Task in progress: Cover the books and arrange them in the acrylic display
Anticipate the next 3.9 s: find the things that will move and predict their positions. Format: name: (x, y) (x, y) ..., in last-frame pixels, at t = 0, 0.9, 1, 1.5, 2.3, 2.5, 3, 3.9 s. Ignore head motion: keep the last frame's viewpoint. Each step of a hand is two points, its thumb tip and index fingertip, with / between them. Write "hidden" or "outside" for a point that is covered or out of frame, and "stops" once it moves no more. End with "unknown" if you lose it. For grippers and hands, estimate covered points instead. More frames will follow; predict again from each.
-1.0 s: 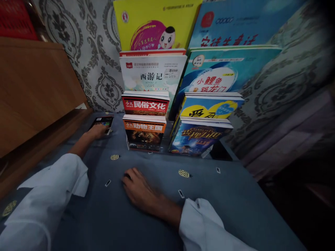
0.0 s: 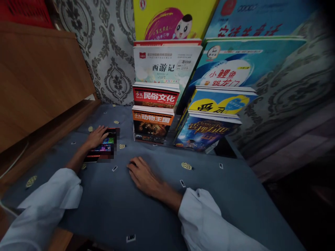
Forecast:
red and black paperback book (名胜典故): (103, 144) (129, 186) (136, 187) (171, 188) (188, 190) stops
left hand: (107, 134)/(107, 128) (139, 166)/(141, 154) (146, 167)/(147, 154) (172, 166)/(172, 155) (163, 165)/(174, 154) (163, 164)/(173, 153) (164, 161)/(172, 154) (169, 173)/(173, 167)
right hand: (130, 172)/(126, 171) (151, 172)/(145, 163) (159, 172)/(154, 162) (190, 174)/(185, 164) (174, 176)/(169, 165) (175, 176)/(171, 163) (197, 176)/(190, 164) (198, 175)/(190, 164)

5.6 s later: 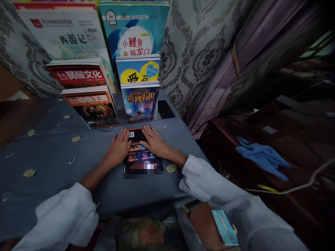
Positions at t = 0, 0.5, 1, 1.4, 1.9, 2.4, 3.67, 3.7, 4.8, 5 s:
red and black paperback book (名胜典故): (142, 151) (140, 151) (142, 151) (141, 150) (142, 149) (143, 150) (141, 151) (141, 151) (141, 150) (140, 144)
left hand: (130, 141)/(131, 131) (130, 141)/(129, 132) (129, 141)/(129, 132) (128, 137)/(130, 132) (124, 132)/(123, 124) (125, 133)/(121, 123) (140, 156)/(138, 140) (141, 159)/(140, 142) (119, 126)/(131, 126) (114, 117)/(127, 119)
right hand: (139, 142)/(140, 130) (142, 163)/(141, 146) (131, 185)/(120, 177) (132, 181)/(120, 176) (127, 152)/(119, 147) (133, 138)/(133, 128) (146, 166)/(149, 147) (146, 166)/(148, 147) (154, 152)/(148, 145) (158, 140)/(152, 138)

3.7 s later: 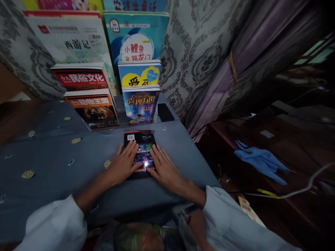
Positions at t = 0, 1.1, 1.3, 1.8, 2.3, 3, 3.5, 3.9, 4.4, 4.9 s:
red and black paperback book (名胜典故): (141, 153) (141, 153) (140, 146) (141, 127) (150, 160) (147, 158) (146, 152) stops
left hand: (141, 161)/(139, 144) (119, 128)/(131, 128) (115, 119)/(128, 121) (105, 106)/(128, 126) (140, 157)/(142, 167) (130, 142)/(129, 147) (130, 140)/(131, 144) (129, 140)/(131, 141) (129, 142)/(131, 136) (129, 143)/(130, 136)
right hand: (145, 168)/(148, 149) (154, 154)/(148, 147) (158, 143)/(152, 140) (175, 120)/(167, 126) (168, 141)/(164, 146) (162, 142)/(158, 148) (157, 132)/(154, 139) (151, 136)/(150, 143) (140, 143)/(136, 143) (134, 145)/(133, 133)

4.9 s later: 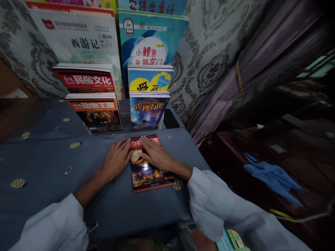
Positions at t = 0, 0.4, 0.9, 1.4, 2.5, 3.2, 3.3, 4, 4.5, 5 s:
left hand: (132, 151)/(133, 143) (133, 151)/(134, 143) (152, 158)/(151, 139) (163, 175)/(169, 162) (130, 130)/(140, 132) (132, 134)/(141, 134) (132, 134)/(141, 134) (144, 155)/(143, 144) (132, 136)/(129, 133) unknown
right hand: (138, 154)/(137, 139) (157, 141)/(151, 134) (161, 136)/(153, 130) (159, 140)/(151, 134) (133, 165)/(127, 156) (142, 186)/(137, 164) (143, 173)/(139, 156) (150, 158)/(151, 143) (150, 159)/(150, 145) (151, 155)/(157, 139)

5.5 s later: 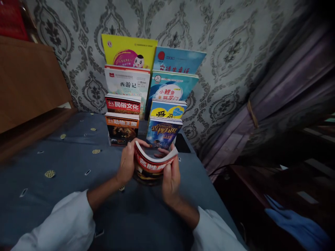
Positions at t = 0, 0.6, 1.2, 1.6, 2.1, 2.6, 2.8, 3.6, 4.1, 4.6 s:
red and black paperback book (名胜典故): (151, 168) (152, 176) (151, 175) (142, 173) (130, 167) (123, 136) (124, 127) stops
left hand: (130, 141)/(146, 147) (138, 177)/(138, 157) (130, 175)/(129, 153) unknown
right hand: (166, 162)/(168, 145) (162, 184)/(173, 163) (163, 187)/(166, 168) (158, 182)/(159, 162) (145, 173)/(144, 155) (136, 144)/(139, 127) (136, 132)/(139, 116) (137, 132)/(135, 122) (137, 133)/(135, 126) (137, 134)/(138, 120)

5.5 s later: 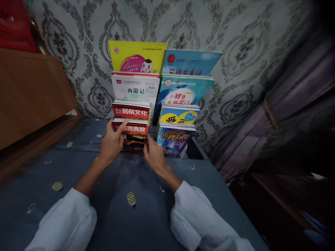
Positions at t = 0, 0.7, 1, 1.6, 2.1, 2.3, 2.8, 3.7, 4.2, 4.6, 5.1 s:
left hand: (120, 134)/(126, 119) (123, 135)/(128, 121) (122, 134)/(126, 120) (118, 129)/(119, 124) stops
right hand: (146, 144)/(145, 133) (147, 147)/(144, 136) (146, 146)/(144, 136) (141, 138)/(148, 126) (141, 148)/(146, 135) (142, 150)/(144, 142) (142, 151)/(143, 146) (141, 146)/(144, 133) (134, 155)/(144, 139) (129, 164)/(135, 147) (138, 156)/(146, 140)

